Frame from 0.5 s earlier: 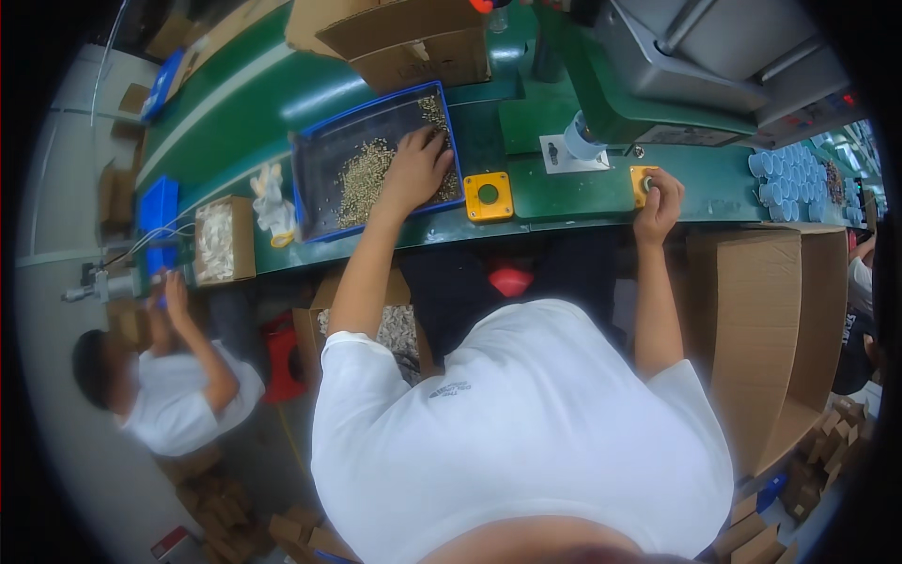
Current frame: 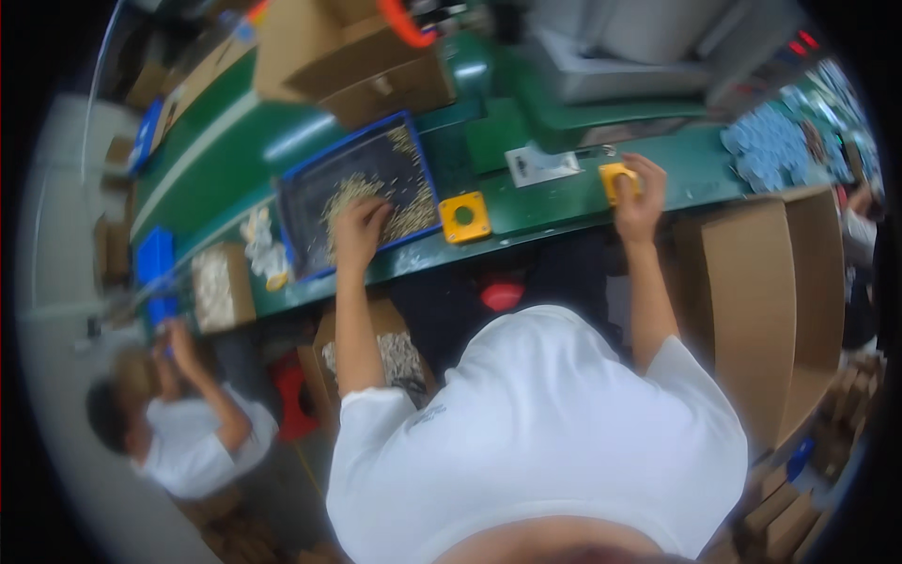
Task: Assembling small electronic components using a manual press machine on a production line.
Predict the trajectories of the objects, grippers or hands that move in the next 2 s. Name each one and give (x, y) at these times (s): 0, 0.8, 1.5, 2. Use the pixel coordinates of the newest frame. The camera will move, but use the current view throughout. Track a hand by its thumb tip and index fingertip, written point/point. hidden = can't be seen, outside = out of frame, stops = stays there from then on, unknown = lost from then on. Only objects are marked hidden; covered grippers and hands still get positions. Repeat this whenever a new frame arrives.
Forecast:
light blue plastic cup with wire: (544, 154) (606, 143) (624, 60) hidden
light blue plastic cup with wire: hidden (755, 109) (724, 99) (601, 154)
left hand: (386, 207)/(385, 203) (369, 214)/(366, 208) (370, 214)/(366, 208) (376, 210)/(371, 205)
right hand: (621, 174)/(626, 161) (593, 135)/(636, 116) (708, 92)/(725, 88) (563, 166)/(592, 126)

